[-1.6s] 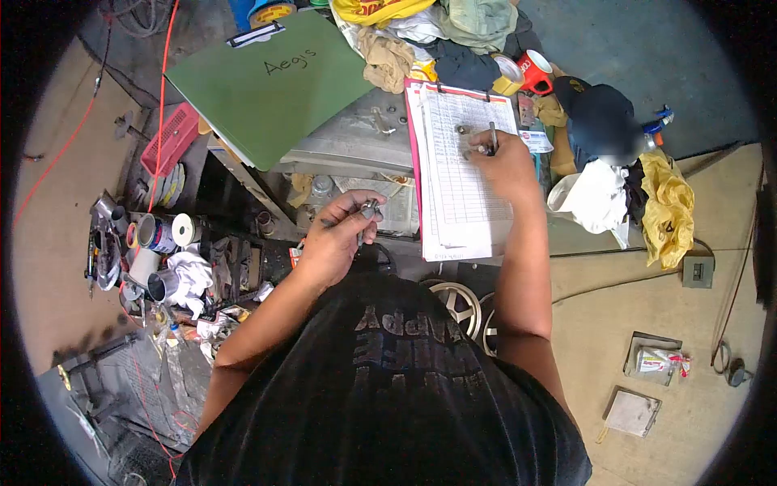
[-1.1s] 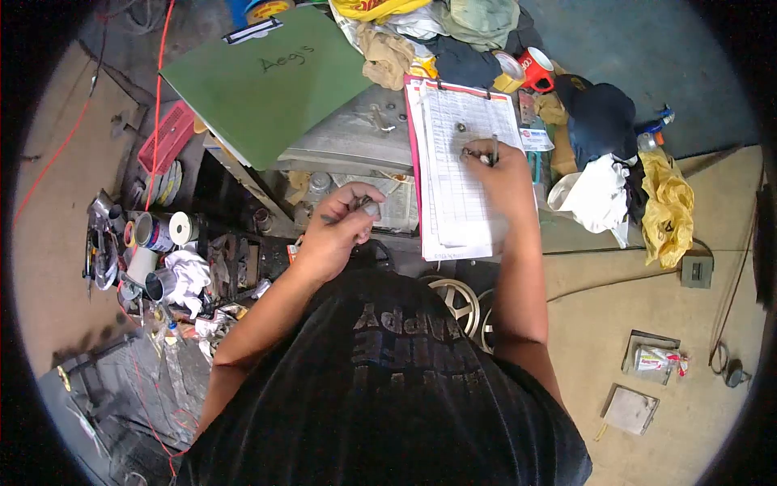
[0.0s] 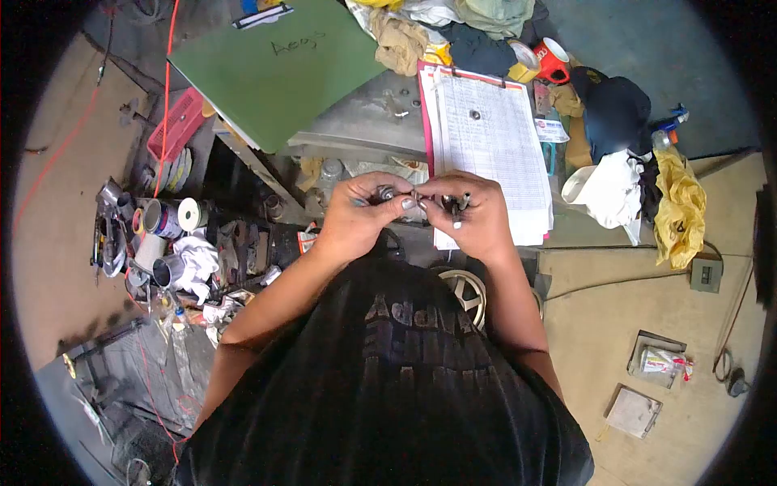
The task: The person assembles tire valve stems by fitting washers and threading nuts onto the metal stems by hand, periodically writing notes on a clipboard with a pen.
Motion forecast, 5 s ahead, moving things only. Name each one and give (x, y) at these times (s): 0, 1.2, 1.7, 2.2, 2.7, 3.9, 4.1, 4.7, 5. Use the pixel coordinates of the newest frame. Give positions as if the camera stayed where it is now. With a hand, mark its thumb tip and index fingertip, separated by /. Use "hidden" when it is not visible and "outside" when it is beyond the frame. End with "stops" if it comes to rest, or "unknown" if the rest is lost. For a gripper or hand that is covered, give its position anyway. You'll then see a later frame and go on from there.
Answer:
bunch of metal valve stems: (455, 205) (460, 208) (455, 210) (462, 202) (459, 201) (464, 192) (461, 179) (458, 180) (453, 202)
metal valve stem: (414, 197) (417, 197) (417, 197) (420, 187) (417, 195) (415, 191) (404, 181) (401, 184) hidden
metal valve stem: (381, 194) (382, 205) (386, 204) (385, 186) (384, 192) (376, 186) (368, 179) (367, 184) hidden
left hand: (412, 200)/(411, 191) (412, 204)/(407, 191) (412, 204)/(410, 190) (414, 192)/(416, 183) (414, 201)/(414, 190) (408, 201)/(410, 187) (394, 188)/(396, 176) (393, 192)/(392, 178) (384, 201)/(386, 192)
right hand: (428, 208)/(422, 192) (433, 207)/(430, 191) (423, 206)/(428, 196) (430, 204)/(434, 192) (421, 210)/(433, 200) (428, 198)/(430, 189) (498, 148)/(446, 143) (496, 151)/(443, 144) (420, 209)/(414, 192)

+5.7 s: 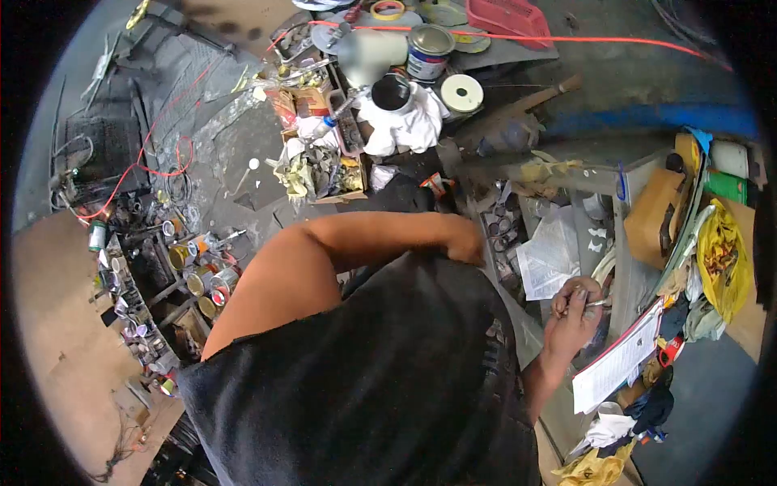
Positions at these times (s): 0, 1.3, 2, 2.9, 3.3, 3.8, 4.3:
bunch of metal valve stems: (583, 304) (369, 318) (387, 299) (401, 311) (401, 300) (402, 296) (389, 285)
metal valve stem: hidden hidden hidden (375, 282) (375, 270) (377, 263) (364, 269)
metal valve stem: hidden hidden hidden (333, 257) (333, 244) (338, 239) (338, 253)
left hand: (474, 263)/(470, 254) (366, 139)/(364, 138) (343, 200)/(352, 192) (354, 278)/(368, 272) (351, 265)/(368, 256) (355, 261)/(373, 252) (347, 270)/(353, 259)
right hand: (582, 288)/(576, 284) (358, 306)/(358, 310) (372, 287)/(370, 281) (381, 289)/(383, 285) (384, 277)/(383, 268) (385, 272)/(387, 266) (377, 265)/(380, 268)

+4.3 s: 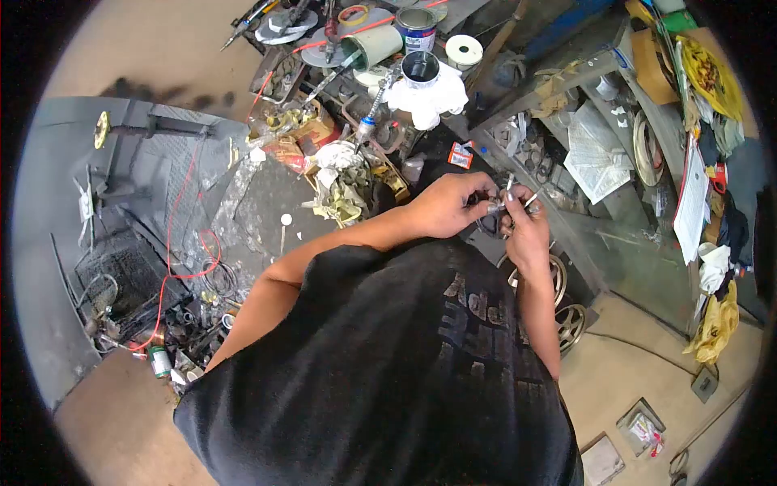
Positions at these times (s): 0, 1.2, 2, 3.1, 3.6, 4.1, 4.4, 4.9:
bunch of metal valve stems: (527, 204) (508, 262) (500, 205) hidden hidden (711, 173) (710, 161) (709, 198)
metal valve stem: (501, 200) hidden hidden (394, 198) (393, 164) (521, 158) (542, 165) (582, 158)
left hand: (490, 207)/(489, 196) (396, 131)/(387, 131) (399, 154)/(401, 159) (395, 201)/(396, 202) (391, 181)/(398, 179) (517, 176)/(520, 177) (545, 187)/(547, 186) (580, 179)/(580, 178)
right hand: (509, 192)/(510, 195) (492, 259)/(495, 261) (481, 206)/(482, 208) (410, 164)/(409, 171) (512, 142)/(511, 147) (702, 162)/(696, 171) (699, 153)/(698, 163) (705, 192)/(705, 201)

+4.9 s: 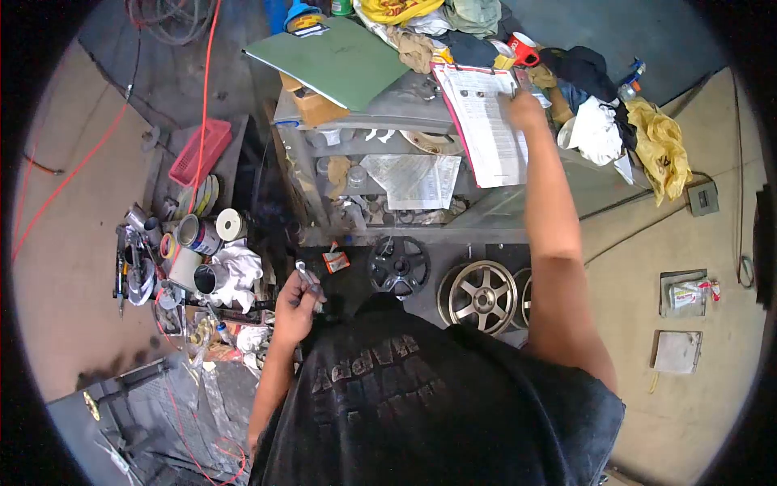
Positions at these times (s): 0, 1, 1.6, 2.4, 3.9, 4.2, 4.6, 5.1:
metal valve stem: (302, 270) (266, 295) (259, 303) (263, 314) (298, 308) (346, 293) (387, 279) (401, 249)
left hand: (316, 286)/(316, 285) (263, 314)/(253, 301) (257, 312)/(249, 302) (249, 318)/(262, 317) (280, 306)/(289, 312) (333, 287)/(336, 295) (375, 272)/(378, 279) (393, 253)/(391, 246)
right hand: (501, 95)/(515, 100) (275, 298)/(272, 290) (269, 307)/(266, 299) (272, 316)/(269, 308) (304, 309)/(300, 305) (350, 296)/(346, 293) (390, 284)/(386, 281) (406, 256)/(403, 250)

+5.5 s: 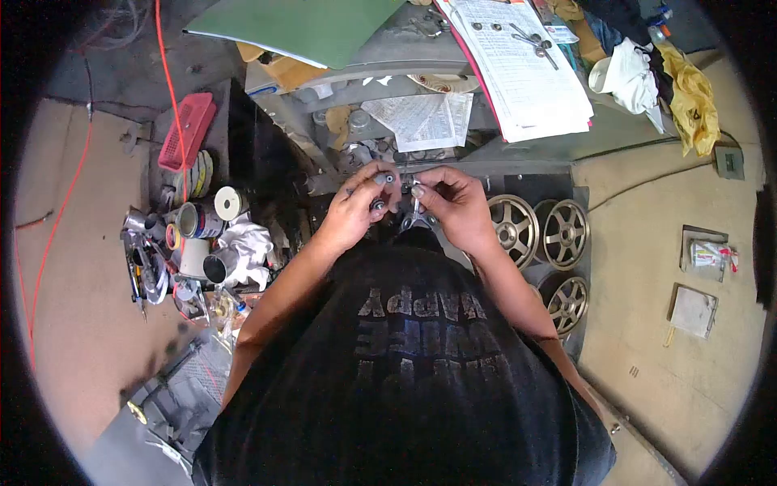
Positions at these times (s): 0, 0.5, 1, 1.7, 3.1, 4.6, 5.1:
metal valve stem: (413, 188) (435, 175) (503, 183) hidden hidden hidden hidden
metal valve stem: (379, 204) (396, 174) (448, 197) (502, 191) (481, 180) (466, 178) (473, 179)
left hand: (382, 181)/(395, 183) (394, 183)/(395, 167) (468, 195)/(466, 178) (510, 191)/(507, 177) (474, 180)/(475, 175) (461, 176)/(462, 178) (467, 173)/(471, 182)
right hand: (416, 192)/(413, 185) (412, 188)/(412, 165) (474, 190)/(475, 183) (527, 184)/(524, 179) (494, 185)/(489, 170) (480, 181)/(473, 172) (481, 187)/(477, 172)

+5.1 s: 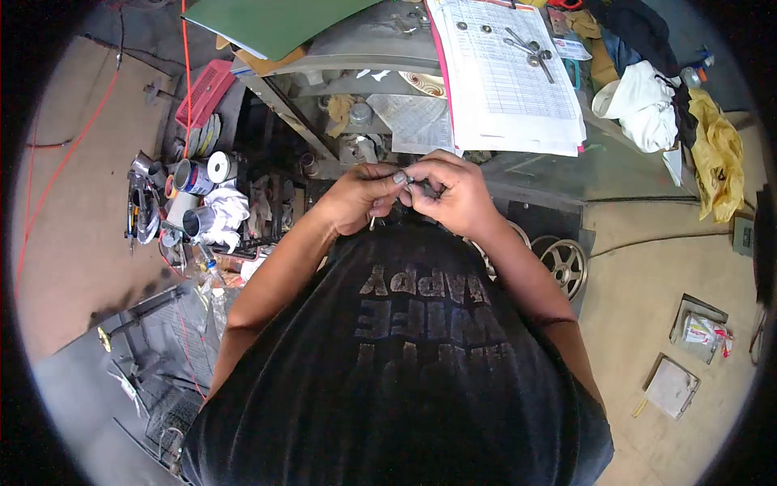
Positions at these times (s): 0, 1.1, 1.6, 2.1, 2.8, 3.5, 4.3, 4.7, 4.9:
metal valve stem: (407, 182) (404, 191) (406, 196) (406, 194) (391, 189) (375, 190) (394, 195) (399, 200) (403, 194)
left hand: (400, 175)/(407, 186) (402, 196)/(410, 197) (399, 197)/(401, 204) (394, 196)/(404, 188) (386, 191)/(386, 190) (367, 187)/(380, 194) (381, 192)/(392, 200) (390, 200)/(400, 205) (398, 193)/(408, 197)
right hand: (413, 192)/(411, 175) (411, 203)/(405, 183) (407, 208)/(408, 190) (407, 203)/(405, 189) (393, 192)/(390, 180) (382, 193)/(377, 179) (398, 201)/(396, 190) (400, 206)/(401, 192) (402, 203)/(406, 187)

